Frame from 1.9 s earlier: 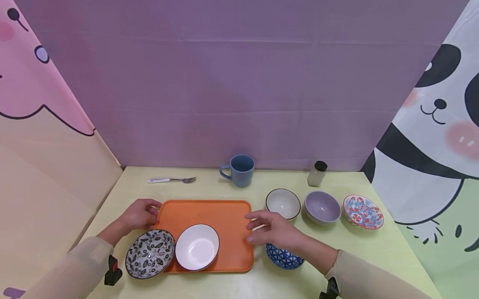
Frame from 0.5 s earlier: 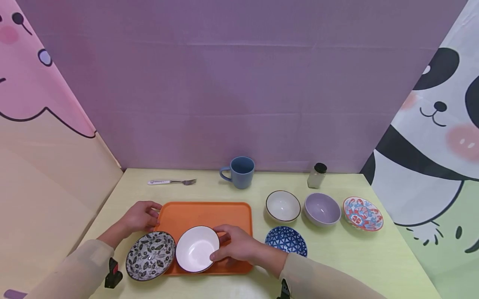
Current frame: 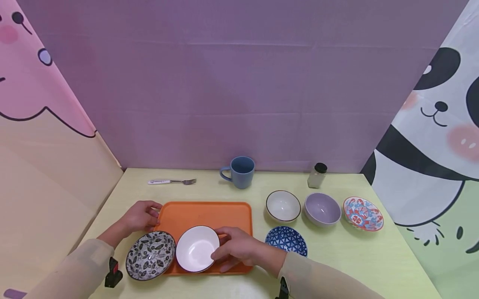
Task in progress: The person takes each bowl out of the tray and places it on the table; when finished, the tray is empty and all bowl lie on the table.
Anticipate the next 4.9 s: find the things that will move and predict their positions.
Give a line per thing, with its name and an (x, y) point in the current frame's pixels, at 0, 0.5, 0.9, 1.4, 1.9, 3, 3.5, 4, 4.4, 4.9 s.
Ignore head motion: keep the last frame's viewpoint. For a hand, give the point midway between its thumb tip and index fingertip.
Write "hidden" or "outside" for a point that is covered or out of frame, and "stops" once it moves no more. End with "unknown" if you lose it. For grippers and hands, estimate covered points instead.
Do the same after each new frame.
white bowl with dark rim: (198, 249) (198, 249) (197, 249) (201, 246) (220, 234) (279, 221) (311, 224) (330, 238) (335, 246) (335, 250)
right hand: (204, 242) (206, 239) (206, 239) (212, 234) (231, 224) (288, 215) (320, 221) (334, 235) (340, 245) (340, 250)

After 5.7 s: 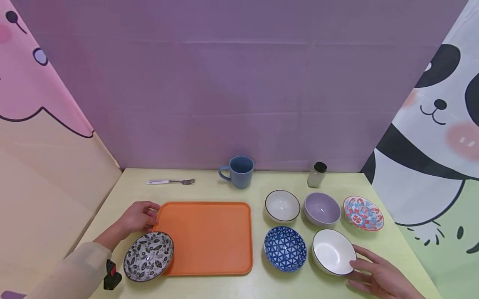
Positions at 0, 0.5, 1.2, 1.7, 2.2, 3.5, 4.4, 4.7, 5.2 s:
right hand: (339, 251) (341, 250) (326, 225) (280, 217) (236, 222) (168, 242) (162, 246) stops

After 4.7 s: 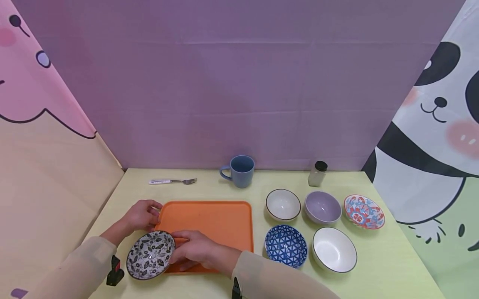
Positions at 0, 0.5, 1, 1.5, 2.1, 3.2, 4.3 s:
black-and-white leaf-patterned bowl: (151, 255) (153, 255) (157, 256) (168, 257) (184, 256) (227, 233) (318, 214)
right hand: (163, 245) (165, 247) (168, 245) (178, 246) (194, 244) (238, 223) (327, 211)

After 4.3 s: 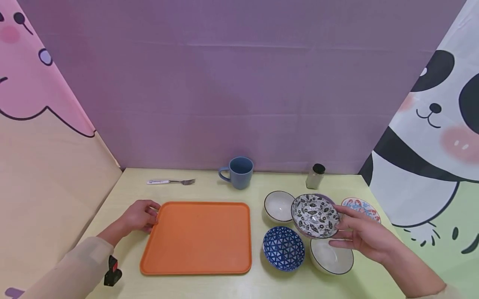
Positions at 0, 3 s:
black-and-white leaf-patterned bowl: (316, 216) (378, 262)
right hand: (325, 213) (385, 271)

